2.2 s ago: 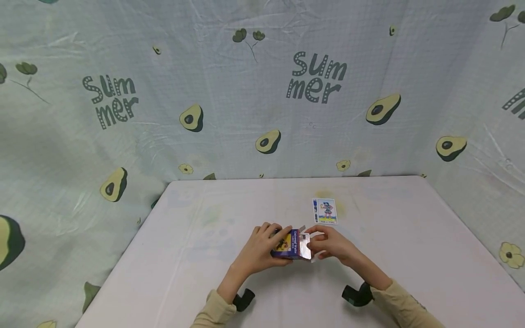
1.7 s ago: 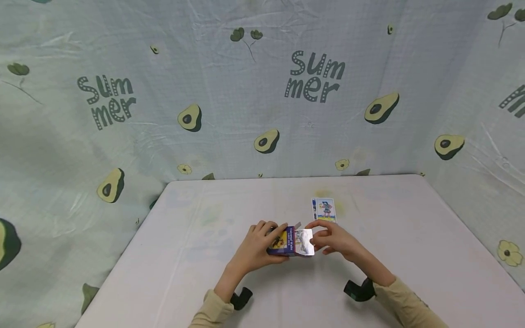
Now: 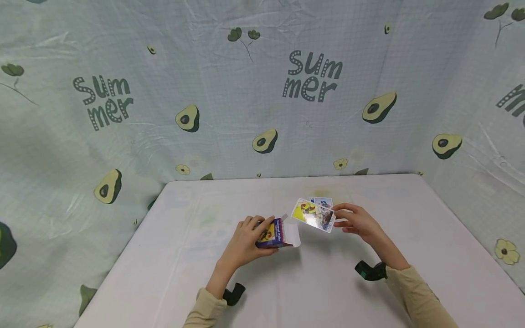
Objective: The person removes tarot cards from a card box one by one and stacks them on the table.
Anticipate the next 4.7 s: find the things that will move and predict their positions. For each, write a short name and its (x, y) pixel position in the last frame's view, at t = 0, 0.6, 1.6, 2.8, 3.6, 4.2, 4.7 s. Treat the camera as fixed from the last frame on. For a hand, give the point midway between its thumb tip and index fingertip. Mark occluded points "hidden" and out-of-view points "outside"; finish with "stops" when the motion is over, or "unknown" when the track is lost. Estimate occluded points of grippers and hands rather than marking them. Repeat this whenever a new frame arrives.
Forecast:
yellow Fool tarot card: (313, 215) (322, 203) (325, 207) stops
right hand: (330, 211) (335, 209) (331, 214) (335, 217) (330, 223) (314, 232) (301, 234)

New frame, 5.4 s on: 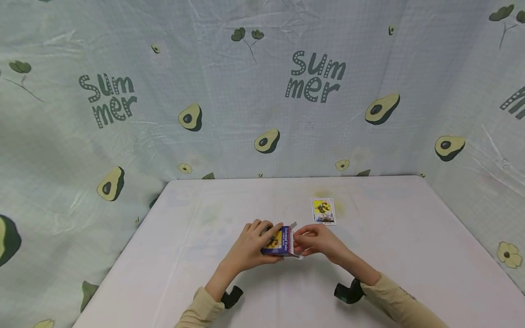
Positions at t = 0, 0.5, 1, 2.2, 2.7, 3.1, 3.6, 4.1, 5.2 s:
blue High Priestess tarot card: hidden hidden hidden (299, 245) (303, 245) (305, 244) (308, 244) (311, 243) (324, 233)
right hand: (291, 237) (290, 240) (292, 241) (300, 237) (305, 238) (309, 236) (316, 234) (322, 233) (342, 224)

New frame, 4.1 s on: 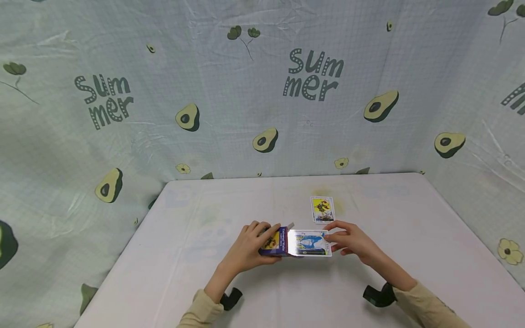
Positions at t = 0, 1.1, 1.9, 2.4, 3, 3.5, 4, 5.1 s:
blue High Priestess tarot card: (310, 242) (323, 232) (329, 219) (333, 208) (335, 202) (330, 203) (325, 209) (323, 209)
right hand: (321, 233) (341, 224) (345, 219) (346, 217) (347, 213) (343, 213) (335, 214) (338, 219)

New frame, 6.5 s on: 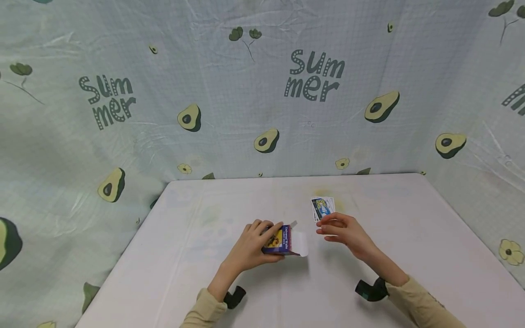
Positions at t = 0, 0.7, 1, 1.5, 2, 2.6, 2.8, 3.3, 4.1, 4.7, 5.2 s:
yellow and red Empress tarot card: hidden hidden hidden hidden hidden hidden (302, 243) (304, 243) (306, 244) (309, 246) (312, 247)
right hand: (317, 224) (306, 230) (303, 232) (302, 235) (299, 239) (297, 239) (298, 239) (300, 238) (306, 235) (314, 235) (321, 235)

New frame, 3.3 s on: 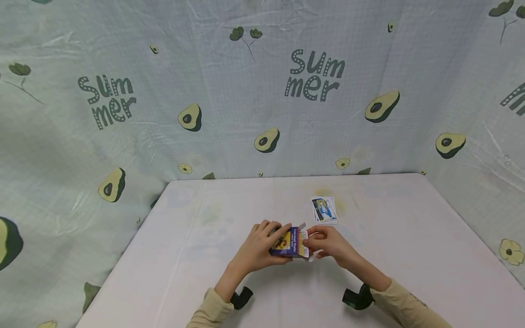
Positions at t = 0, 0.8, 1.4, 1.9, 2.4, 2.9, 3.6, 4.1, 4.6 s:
yellow and red Empress tarot card: (304, 243) (306, 244) (309, 246) (312, 247) (315, 247) (318, 244) (321, 232) (327, 220) (332, 208)
right hand: (300, 238) (305, 235) (314, 235) (321, 235) (326, 234) (330, 233) (340, 228) (342, 225) (346, 219)

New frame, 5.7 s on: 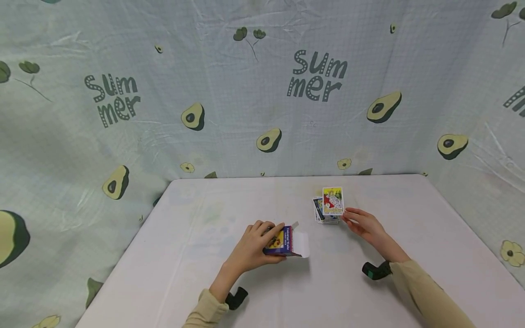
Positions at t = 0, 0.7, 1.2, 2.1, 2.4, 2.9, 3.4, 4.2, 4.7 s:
yellow and red Empress tarot card: (333, 201) (329, 205) (329, 209) stops
right hand: (343, 211) (339, 213) (339, 215) (340, 217) (339, 216) (332, 214) (322, 219) (302, 236) (297, 241)

